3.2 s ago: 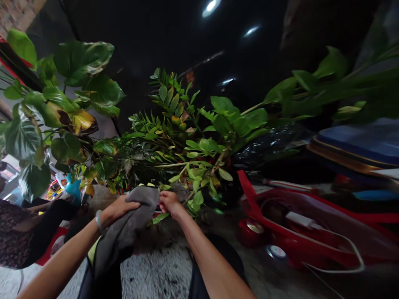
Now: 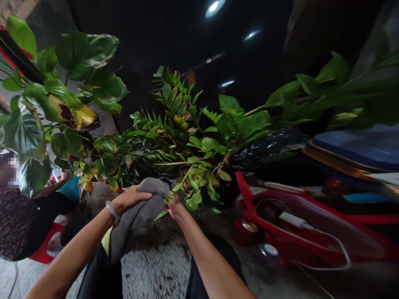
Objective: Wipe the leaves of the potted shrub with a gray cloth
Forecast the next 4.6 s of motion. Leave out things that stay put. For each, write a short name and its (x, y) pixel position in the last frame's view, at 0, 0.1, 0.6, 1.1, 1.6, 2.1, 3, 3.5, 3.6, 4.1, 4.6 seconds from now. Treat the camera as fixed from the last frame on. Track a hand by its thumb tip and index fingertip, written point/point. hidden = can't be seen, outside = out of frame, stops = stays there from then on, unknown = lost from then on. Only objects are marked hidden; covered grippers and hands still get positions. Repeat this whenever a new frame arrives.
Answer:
gray cloth with yellow underside: (136, 216) (130, 214) (126, 217) (123, 235) (123, 235) (124, 217) (136, 180) (130, 196) (131, 174) (133, 235) (152, 240)
left hand: (153, 195)/(153, 194) (140, 200)/(142, 197) (134, 203)/(135, 201) (129, 202)/(130, 202) (130, 202)/(132, 202) (125, 188)/(126, 191) (137, 165)/(140, 164) (132, 186)/(134, 182) (135, 165)/(135, 163) (137, 216)/(140, 218) (136, 204)/(147, 206)
right hand: (157, 192)/(160, 195) (158, 194)/(160, 194) (158, 196)/(157, 192) (156, 195)/(156, 192) (158, 195)/(158, 191) (157, 194)/(158, 191) (158, 196)/(156, 193) (158, 197)/(156, 194) (158, 196)/(156, 192) (156, 197)/(157, 195) (162, 222)/(154, 215)

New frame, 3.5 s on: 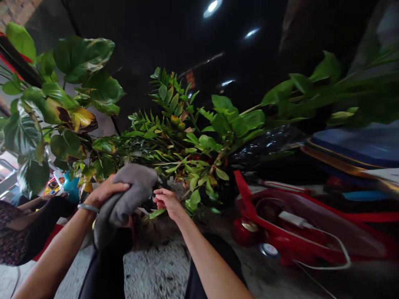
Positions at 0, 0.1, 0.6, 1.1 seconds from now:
gray cloth with yellow underside: (127, 196) (128, 175) (130, 235) (149, 239)
left hand: (128, 186)/(131, 183) (131, 166)/(132, 163) (134, 216)/(138, 218) (134, 204)/(145, 206)
right hand: (155, 197)/(154, 194) (155, 196)/(154, 192) (153, 197)/(154, 195) (158, 221)/(151, 214)

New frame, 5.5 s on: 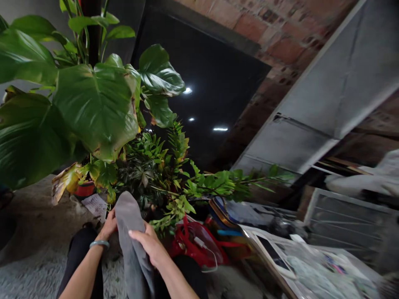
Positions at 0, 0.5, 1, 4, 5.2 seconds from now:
gray cloth with yellow underside: (133, 241) (132, 244) (142, 225) (173, 199) (144, 230)
right hand: (132, 226)/(131, 217) (133, 224)/(134, 220) (150, 210)/(148, 212) (181, 193)/(180, 191) (145, 216)/(142, 211)

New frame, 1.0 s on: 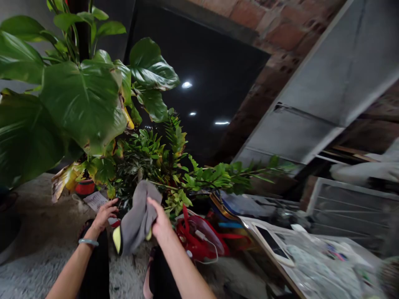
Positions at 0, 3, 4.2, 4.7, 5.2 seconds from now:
gray cloth with yellow underside: (137, 218) (168, 193) (139, 223) (138, 225) (144, 219)
right hand: (144, 204)/(143, 205) (175, 186)/(174, 184) (140, 210)/(138, 205) (140, 216)/(136, 209) (148, 212)/(145, 208)

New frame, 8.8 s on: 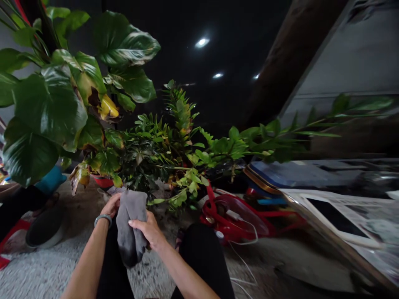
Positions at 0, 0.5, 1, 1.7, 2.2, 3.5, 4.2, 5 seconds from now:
gray cloth with yellow underside: (132, 224) (143, 230) (145, 223) (119, 188) (126, 196) (114, 178) (123, 184) (148, 212)
left hand: (124, 194)/(126, 195) (132, 221)/(134, 215) (147, 225)/(145, 216) (118, 172)/(114, 169) (132, 188)/(127, 184) (116, 169)/(112, 166) (130, 181)/(124, 178) (150, 213)/(146, 202)
right hand: (131, 223)/(131, 217) (145, 233)/(142, 223) (151, 233)/(145, 214) (153, 199)/(152, 191) (157, 189)/(155, 187) (167, 192)/(159, 190) (167, 194)/(160, 190) (169, 198)/(163, 192)

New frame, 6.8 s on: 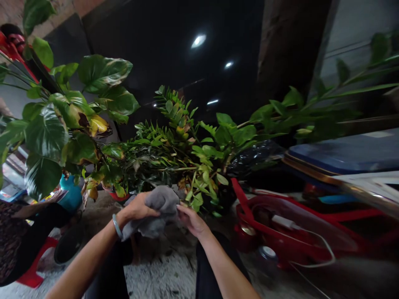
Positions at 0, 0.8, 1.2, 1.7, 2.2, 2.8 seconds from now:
gray cloth with yellow underside: (156, 209) (146, 184) (146, 193) (138, 198) (141, 223) (137, 208)
left hand: (159, 214)/(162, 199) (147, 189)/(145, 178) (141, 199)/(140, 185) (132, 201)/(129, 189) (141, 219)/(138, 209) (135, 209)/(133, 198)
right hand: (175, 205)/(172, 206) (173, 206)/(167, 200) stops

